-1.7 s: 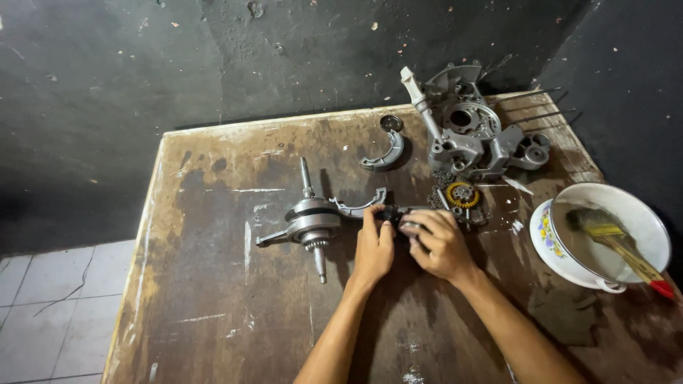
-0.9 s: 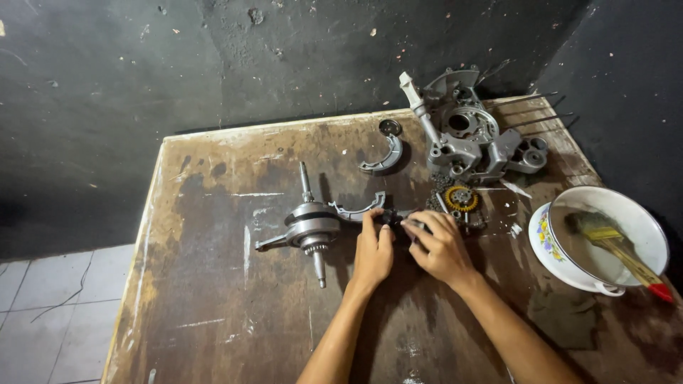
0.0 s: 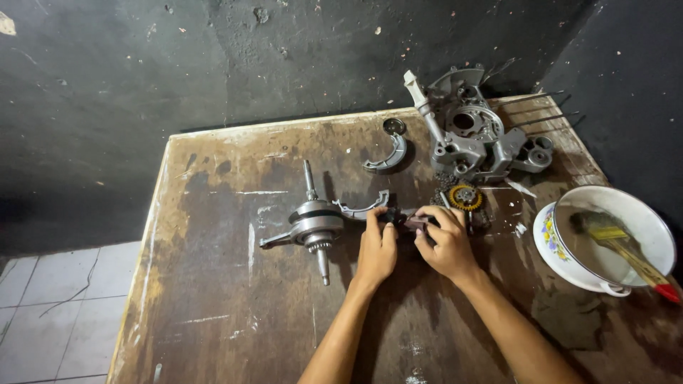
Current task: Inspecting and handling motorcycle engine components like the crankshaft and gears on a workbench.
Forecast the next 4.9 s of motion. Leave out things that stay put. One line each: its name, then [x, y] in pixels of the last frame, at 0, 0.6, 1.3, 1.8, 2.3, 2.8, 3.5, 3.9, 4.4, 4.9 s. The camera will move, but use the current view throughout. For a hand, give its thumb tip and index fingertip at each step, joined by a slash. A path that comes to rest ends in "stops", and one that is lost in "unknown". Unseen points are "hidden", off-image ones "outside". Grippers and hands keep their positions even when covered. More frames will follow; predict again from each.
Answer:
right hand: [418, 232]/[417, 225] [419, 233]/[416, 213] [414, 231]/[413, 216] [412, 231]/[411, 216] [415, 224]/[415, 204] [415, 227]/[413, 218] [412, 230]/[414, 210] [404, 249]/[404, 226] [404, 250]/[405, 224] [408, 255]/[405, 232]

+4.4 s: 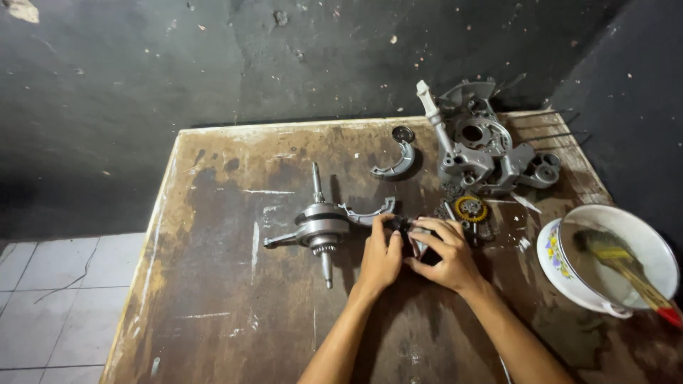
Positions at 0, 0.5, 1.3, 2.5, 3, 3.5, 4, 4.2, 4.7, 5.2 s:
right hand: [409, 259]/[412, 233] [413, 264]/[412, 241] [415, 255]/[412, 234] [420, 241]/[416, 230] [421, 241]/[416, 230] [419, 247]/[414, 235] [418, 248]/[412, 234] [420, 241]/[417, 227] [420, 244]/[417, 232] [415, 256]/[411, 242]

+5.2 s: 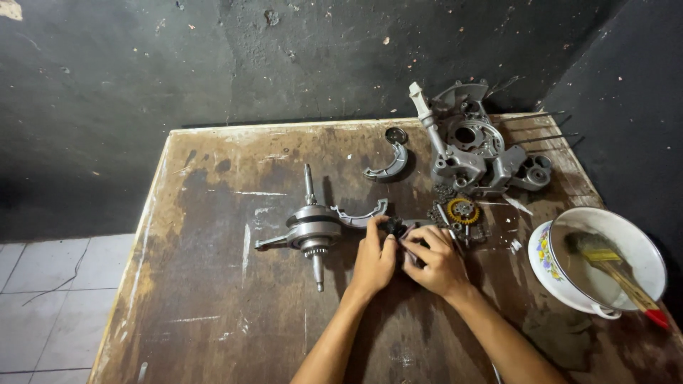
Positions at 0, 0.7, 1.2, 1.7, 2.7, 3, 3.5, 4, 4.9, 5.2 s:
dark folded piece of sandpaper: [412, 244] [420, 233] [416, 233] [419, 229] [416, 229] [412, 233] [414, 232] [418, 229] [413, 240] [411, 240]
right hand: [408, 255]/[403, 241] [420, 239]/[415, 226] [415, 243]/[408, 229] [421, 238]/[414, 226] [412, 239]/[409, 224] [409, 246]/[403, 228] [411, 242]/[406, 228] [414, 238]/[410, 222] [409, 253]/[403, 237] [408, 251]/[402, 236]

